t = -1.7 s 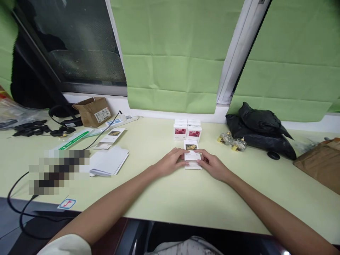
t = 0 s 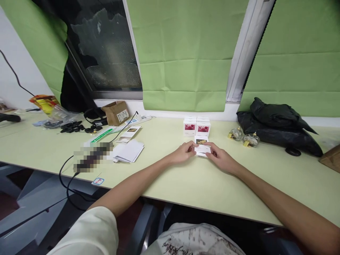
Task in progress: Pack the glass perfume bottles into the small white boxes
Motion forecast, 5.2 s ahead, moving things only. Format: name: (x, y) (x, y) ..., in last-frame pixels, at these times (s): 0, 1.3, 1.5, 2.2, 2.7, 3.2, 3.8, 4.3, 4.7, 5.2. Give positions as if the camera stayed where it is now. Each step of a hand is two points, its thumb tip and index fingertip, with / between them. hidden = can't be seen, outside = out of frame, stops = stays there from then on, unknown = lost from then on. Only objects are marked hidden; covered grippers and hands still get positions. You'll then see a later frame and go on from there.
small white box with yellow picture: (202, 147) (203, 146) (205, 145) (206, 147) (207, 147) (207, 146) (211, 138) (209, 137) (207, 137) (201, 136)
left hand: (196, 152)/(198, 149) (196, 150)/(197, 151) (197, 151)/(197, 151) (198, 151)/(195, 154) (197, 149)/(197, 148) (194, 145)/(193, 146) (192, 141)/(193, 138) (192, 141)/(192, 137) (190, 139)/(190, 136) (190, 139)/(187, 132)
right hand: (208, 153)/(203, 145) (205, 155)/(202, 145) (205, 155)/(203, 147) (206, 155)/(203, 151) (207, 152)/(203, 146) (210, 146)/(207, 148) (213, 144)/(209, 140) (212, 145)/(209, 139) (210, 146)/(207, 139) (207, 149)/(204, 140)

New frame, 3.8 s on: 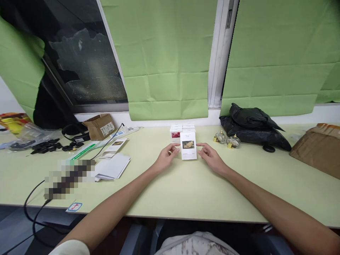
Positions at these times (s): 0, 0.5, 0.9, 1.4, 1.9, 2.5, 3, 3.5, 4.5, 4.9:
small white box with yellow picture: (189, 146) (186, 145) (184, 145) (180, 145) (173, 141) stops
small white box with yellow picture: (114, 147) (114, 147) (114, 147) (114, 147) (114, 147) (114, 147) (114, 147) (116, 143) (184, 131) (194, 145)
left hand: (179, 149)/(180, 146) (179, 150)/(180, 145) (177, 148)/(177, 144) (177, 147)/(175, 141) (170, 144)/(168, 139) (162, 140)/(160, 136) (133, 146)/(124, 146) (133, 147)/(127, 149) (170, 149)/(173, 143) (183, 164)/(192, 160)
right hand: (198, 151)/(196, 146) (198, 151)/(195, 146) (196, 153)/(194, 146) (194, 156)/(191, 147) (195, 156)/(192, 147) (195, 156)/(192, 148) (195, 156)/(191, 149) (194, 156)/(191, 149) (194, 157)/(189, 153) (198, 152)/(196, 158)

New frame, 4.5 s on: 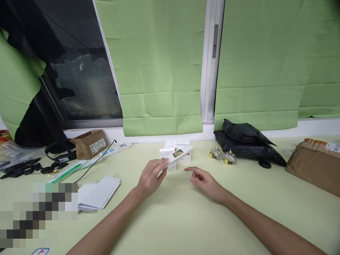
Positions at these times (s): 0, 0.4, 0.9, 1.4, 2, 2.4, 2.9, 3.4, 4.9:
small white box with yellow picture: (177, 155) (189, 168) (191, 175) (194, 177) (196, 183) (185, 170) (188, 173) (188, 169) (186, 167)
left hand: (164, 169)/(167, 163) (179, 186)/(189, 182) (183, 191)/(186, 169) (187, 204)/(191, 173) (186, 198)/(193, 177) (178, 178)/(181, 162) (181, 185)/(183, 164) (183, 186)/(184, 165) (179, 180)/(182, 165)
right hand: (190, 178)/(186, 172) (195, 172)/(193, 178) (196, 168)/(191, 167) (196, 169)/(191, 169) (196, 167)/(191, 173) (195, 174)/(194, 156) (196, 178)/(192, 162) (196, 176)/(196, 163) (193, 178)/(191, 160)

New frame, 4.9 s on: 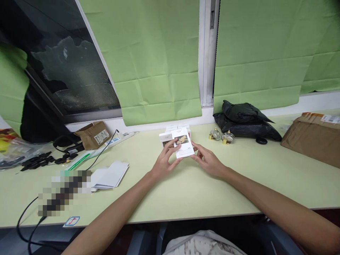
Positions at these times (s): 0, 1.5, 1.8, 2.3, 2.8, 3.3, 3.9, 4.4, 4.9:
small white box with yellow picture: (183, 143) (186, 154) (186, 154) (186, 154) (187, 153) (186, 154) (187, 151) (187, 147) (186, 151)
left hand: (180, 159)/(182, 146) (180, 157)/(176, 146) (179, 156)/(175, 150) (176, 154)/(176, 152) (173, 152)/(175, 149) stops
right hand: (193, 156)/(190, 141) (195, 154)/(192, 143) (195, 153)/(194, 143) (196, 150)/(195, 151) (198, 147)/(195, 146) stops

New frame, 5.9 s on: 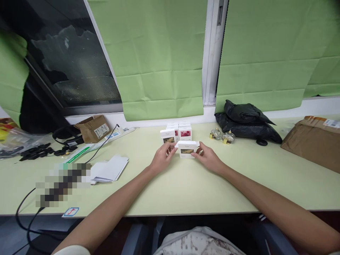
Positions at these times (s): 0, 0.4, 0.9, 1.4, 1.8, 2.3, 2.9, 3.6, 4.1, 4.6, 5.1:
small white box with yellow picture: (168, 137) (168, 137) (168, 140) (173, 142) (174, 143) (171, 142) (168, 142) stops
small white box with yellow picture: (188, 149) (194, 142) (194, 140) (191, 142) stops
stack of white card sheets: (112, 169) (112, 169) (112, 169) (112, 169) (112, 169) (112, 169) (112, 169) (112, 169) (112, 169) (119, 172) (184, 172)
left hand: (175, 149)/(177, 146) (164, 142)/(157, 137) (168, 144)/(162, 141) (171, 147)/(170, 143) (173, 148)/(172, 142) (170, 147)/(169, 141) (168, 149)/(164, 142) (157, 148)/(157, 140) (157, 148)/(156, 145) (139, 167)/(133, 166) (187, 178)/(190, 169)
right hand: (193, 154)/(193, 148) (199, 146)/(199, 142) (199, 147)/(198, 138) (197, 148)/(194, 141) (196, 150)/(194, 146) (197, 149)/(194, 145) (198, 148)/(195, 146) (198, 154)/(199, 142) (198, 154)/(202, 152) stops

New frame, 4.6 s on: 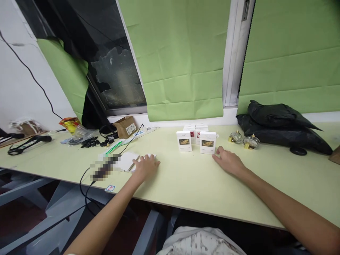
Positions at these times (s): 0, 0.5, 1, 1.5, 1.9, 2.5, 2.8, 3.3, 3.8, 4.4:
stack of white card sheets: (143, 163) (198, 171) stops
left hand: (158, 162)/(153, 160) (201, 177)/(205, 169) (202, 163)/(205, 164) (198, 157)/(201, 159) (198, 158)/(201, 158) (198, 157)/(201, 157) (198, 157)/(200, 157) (198, 157)/(200, 156) (201, 165)/(200, 157) (201, 164)/(197, 160)

